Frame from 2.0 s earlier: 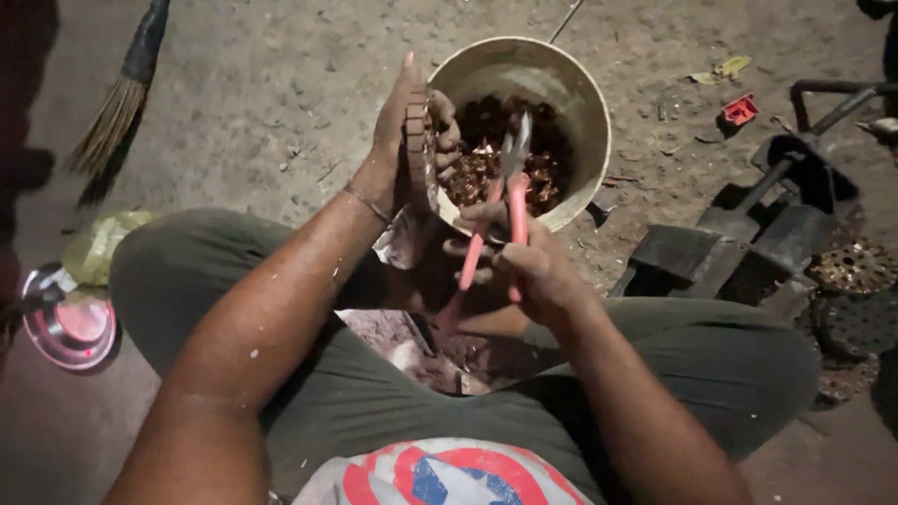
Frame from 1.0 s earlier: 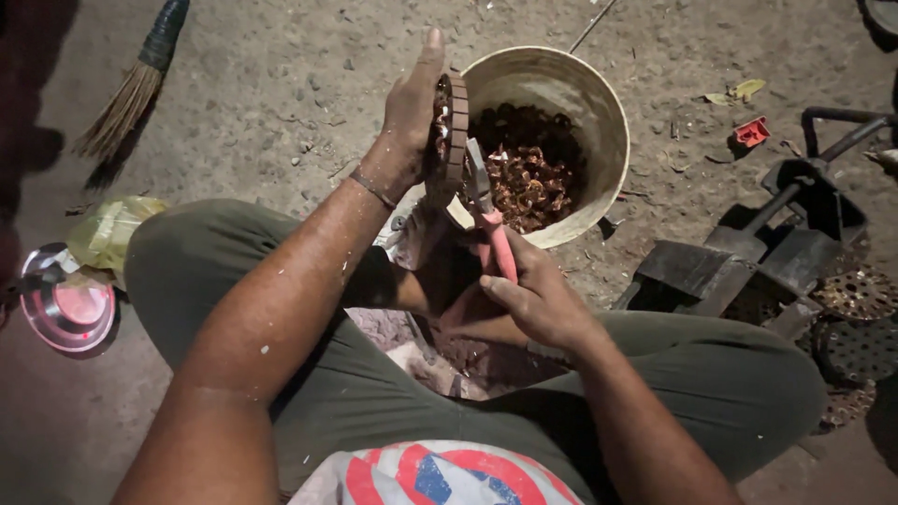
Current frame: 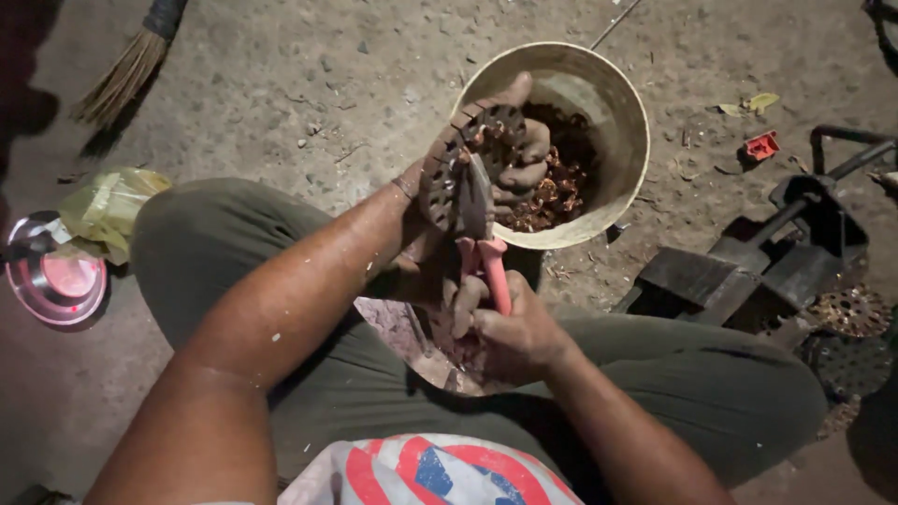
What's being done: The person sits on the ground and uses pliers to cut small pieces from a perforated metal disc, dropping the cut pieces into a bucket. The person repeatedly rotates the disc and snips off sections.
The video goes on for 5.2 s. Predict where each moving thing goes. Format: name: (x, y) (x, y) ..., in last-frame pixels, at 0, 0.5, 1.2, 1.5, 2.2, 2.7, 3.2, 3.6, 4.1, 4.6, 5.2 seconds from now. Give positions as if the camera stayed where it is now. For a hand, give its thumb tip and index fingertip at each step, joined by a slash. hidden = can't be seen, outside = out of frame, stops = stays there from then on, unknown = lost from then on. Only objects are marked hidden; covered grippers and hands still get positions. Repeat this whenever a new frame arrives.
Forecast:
perforated metal stator disc: (471, 166) (483, 160) (482, 154) (476, 135) (522, 121) (520, 125) (486, 141) (461, 122) (476, 126) (477, 134) (466, 122)
pink-handled pliers: (481, 243) (515, 243) (510, 213) (514, 197) (550, 195) (544, 196) (513, 209) (522, 201) (524, 206) (505, 225) (530, 203)
left hand: (517, 75)/(525, 159) (537, 104)/(524, 144) (486, 78)/(501, 115) (450, 50)/(475, 88) (511, 65)/(512, 90) (512, 58)/(514, 78) (474, 60)/(499, 112) (458, 30)/(488, 93) (488, 32)/(482, 92) (505, 51)/(525, 116) (476, 25)/(486, 91)
right hand: (477, 326)/(466, 329) (511, 313)/(485, 262) (503, 240)/(500, 224) (502, 247)/(496, 226) (524, 247)/(515, 238) (521, 251)/(518, 221) (507, 269)/(500, 239) (506, 253)/(514, 202) (515, 258)/(518, 209) (480, 284)/(491, 235) (521, 257)/(526, 203)

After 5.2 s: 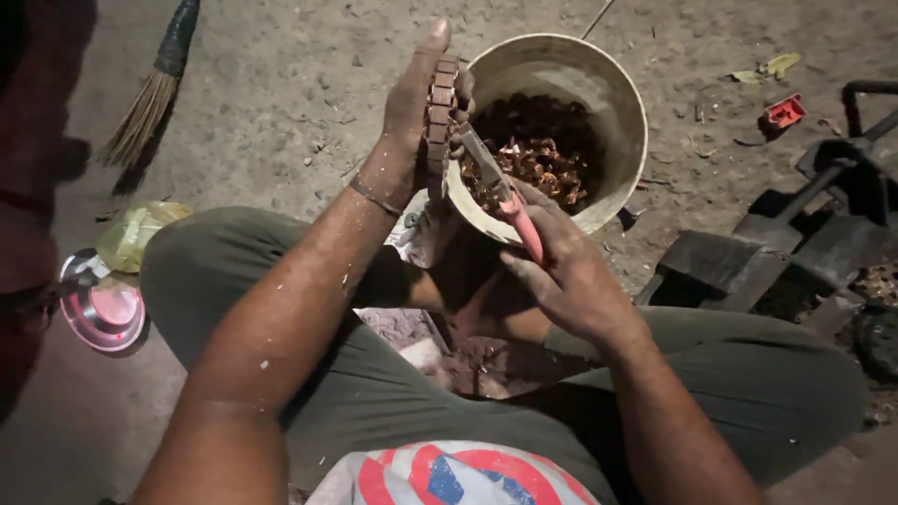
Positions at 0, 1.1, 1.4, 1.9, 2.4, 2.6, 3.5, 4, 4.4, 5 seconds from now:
perforated metal stator disc: (442, 128) (443, 154) (444, 182) (449, 155) (458, 173) (457, 162) (453, 134) (457, 166) (440, 137) (454, 149)
pink-handled pliers: (511, 205) (479, 237) (467, 258) (482, 233) (480, 237) (471, 231) (495, 216) (479, 238) (503, 209) (515, 187)
left hand: (439, 29)/(459, 94) (464, 48)/(480, 143) (488, 76)/(484, 192) (460, 64)/(491, 130) (500, 98)/(500, 178) (470, 81)/(492, 156) (383, 59)/(430, 106) (467, 74)/(495, 157) (413, 53)/(474, 112) (430, 72)/(473, 129)
right hand: (508, 262)/(507, 206) (473, 303)/(463, 271) (492, 326)/(448, 293) (500, 300)/(456, 246) (488, 295)/(467, 282) (475, 278)/(447, 263) (498, 244)/(498, 230) (479, 294)/(464, 295) (495, 268)/(501, 247) (496, 244)/(511, 188)

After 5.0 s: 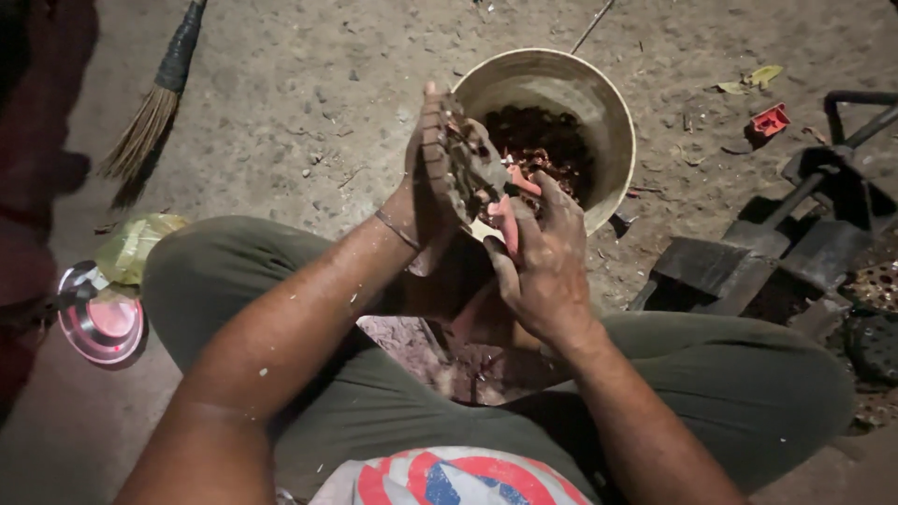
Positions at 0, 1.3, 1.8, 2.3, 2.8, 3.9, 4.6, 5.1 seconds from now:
perforated metal stator disc: (449, 159) (449, 171) (445, 164) (444, 150) (447, 153) (438, 152) (468, 160) (442, 143)
pink-handled pliers: (508, 194) (535, 195) (513, 219) (496, 226) (505, 225) (487, 236) (494, 218) (504, 202)
left hand: (425, 85)/(467, 139) (453, 100)/(505, 146) (452, 99)/(503, 136) (457, 59)/(476, 115) (456, 59)/(472, 110) (464, 58)/(470, 99) (449, 73)/(478, 118) (437, 45)/(468, 92)
right hand: (491, 249)/(504, 194) (517, 255)/(511, 256) (515, 287)/(486, 267) (494, 284)/(490, 255) (506, 284)/(508, 243) (469, 299)/(475, 239) (477, 270)/(467, 253) (511, 261)/(502, 223)

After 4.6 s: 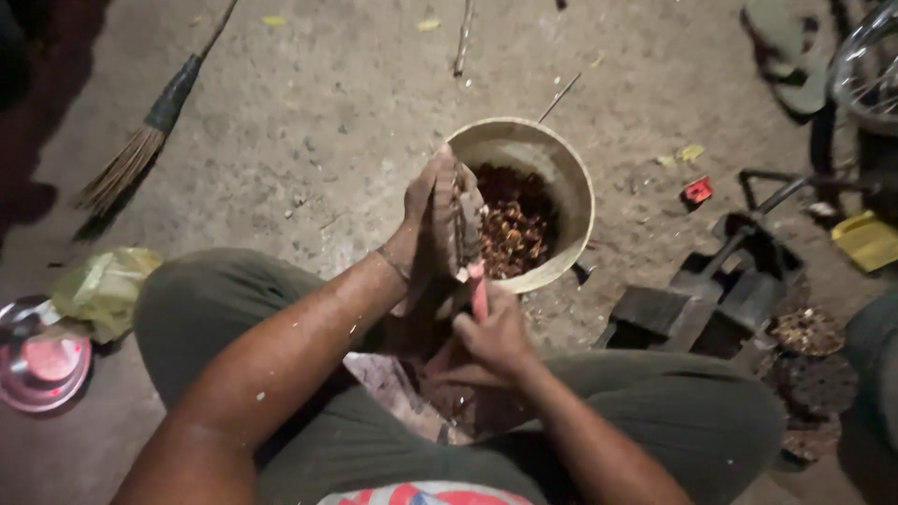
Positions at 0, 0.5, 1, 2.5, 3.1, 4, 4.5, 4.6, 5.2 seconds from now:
perforated metal stator disc: (455, 219) (434, 203) (450, 191) (466, 166) (439, 189) (479, 174) (453, 160) (460, 165) (453, 180)
pink-handled pliers: (476, 269) (487, 255) (497, 258) (534, 219) (481, 250) (505, 256) (507, 238) (521, 224) (506, 234)
left hand: (442, 147)/(464, 185) (434, 126)/(458, 164) (432, 109)/(445, 149) (453, 139)/(461, 147) (421, 129)/(452, 148) (457, 124)/(493, 129) (457, 122)/(452, 119) (460, 131)/(446, 137) (404, 121)/(464, 141)
right hand: (460, 316)/(451, 300) (493, 307)/(485, 273) (489, 306)/(486, 263) (525, 244)/(522, 245) (480, 293)/(475, 260) (483, 315)/(460, 305) (490, 266)/(494, 250) (512, 259)/(505, 237) (495, 284)/(493, 248)

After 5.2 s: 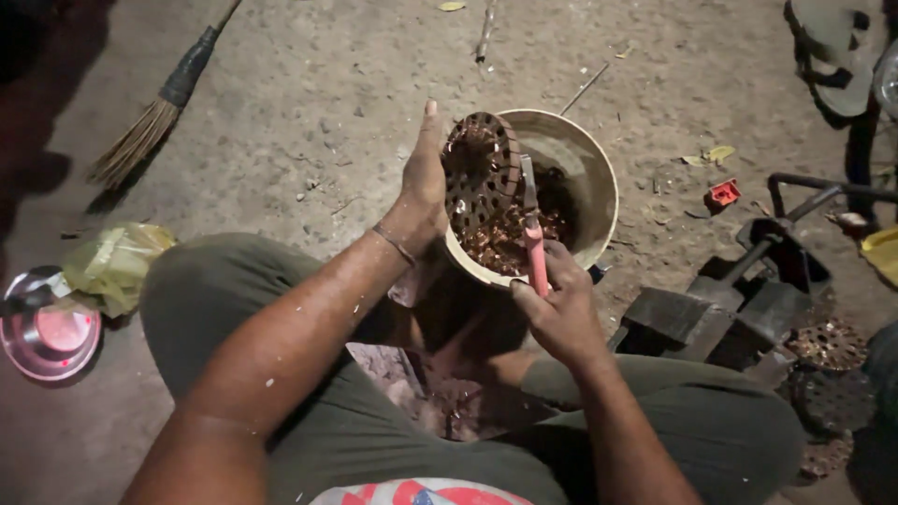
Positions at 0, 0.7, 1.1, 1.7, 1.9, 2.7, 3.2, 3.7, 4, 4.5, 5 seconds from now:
perforated metal stator disc: (478, 171) (471, 183) (459, 171) (485, 203) (452, 177) (441, 168) (430, 171) (442, 188) (458, 181) (453, 186) (471, 195)
pink-handled pliers: (533, 233) (510, 256) (493, 244) (558, 223) (530, 214) (502, 263) (484, 284) (480, 288) (510, 253) (502, 265) (511, 263)
left hand: (429, 105)/(492, 130) (451, 118)/(474, 154) (434, 105)/(463, 136) (469, 159)/(510, 184) (440, 113)/(462, 159) (402, 74)/(438, 135) (393, 71)/(442, 128) (444, 81)/(470, 141) (413, 105)/(451, 135) (417, 93)/(435, 135) (447, 107)/(464, 146)
right hand: (519, 285)/(519, 247) (511, 310)/(501, 265) (483, 278)/(482, 260) (558, 234)/(562, 235) (521, 230)/(541, 236) (495, 313)/(491, 289) (504, 355)/(467, 348) (501, 353)/(460, 340) (482, 282)/(497, 260) (482, 309)/(481, 272) (485, 319)/(479, 289)

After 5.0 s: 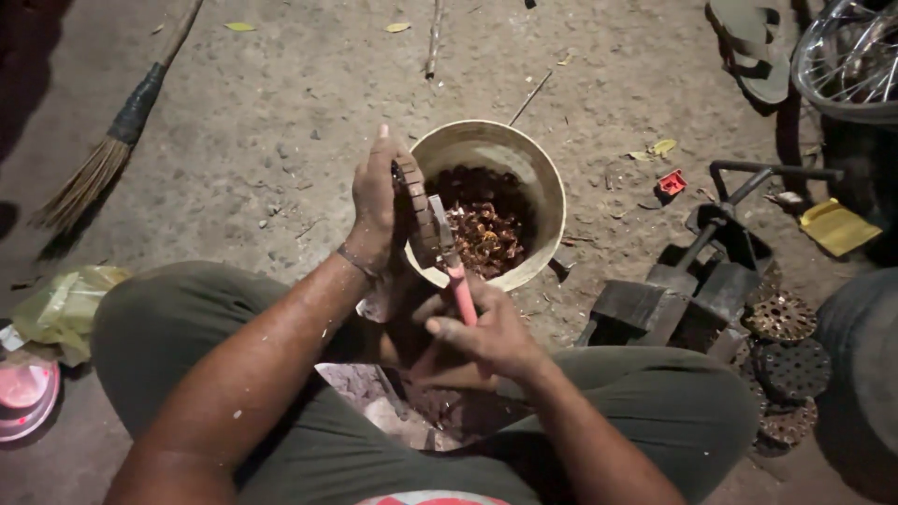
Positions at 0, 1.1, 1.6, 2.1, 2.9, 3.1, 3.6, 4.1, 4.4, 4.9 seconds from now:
perforated metal stator disc: (415, 209) (420, 210) (415, 214) (418, 233) (471, 219) (460, 232) (441, 220) (475, 219) (447, 220) (440, 224)
pink-handled pliers: (455, 271) (459, 272) (437, 276) (441, 277) (480, 269) (479, 276) (475, 262) (522, 256) (502, 269) (508, 220)
left hand: (382, 127)/(404, 163) (395, 122)/(407, 167) (403, 151)/(416, 174) (430, 154)/(441, 211) (489, 266)/(491, 155) (479, 269)/(493, 179) (462, 268)/(481, 177) (454, 174)/(486, 179) (445, 194)/(453, 179) (440, 192)/(429, 194)
right hand: (433, 328)/(427, 300) (459, 328)/(445, 328) (422, 315)/(427, 301) (431, 320)/(433, 296) (458, 312)/(451, 301) (455, 332)/(439, 325) (454, 327)/(434, 321) (516, 331)/(503, 329) (480, 319)/(461, 300) (484, 247)/(490, 221)

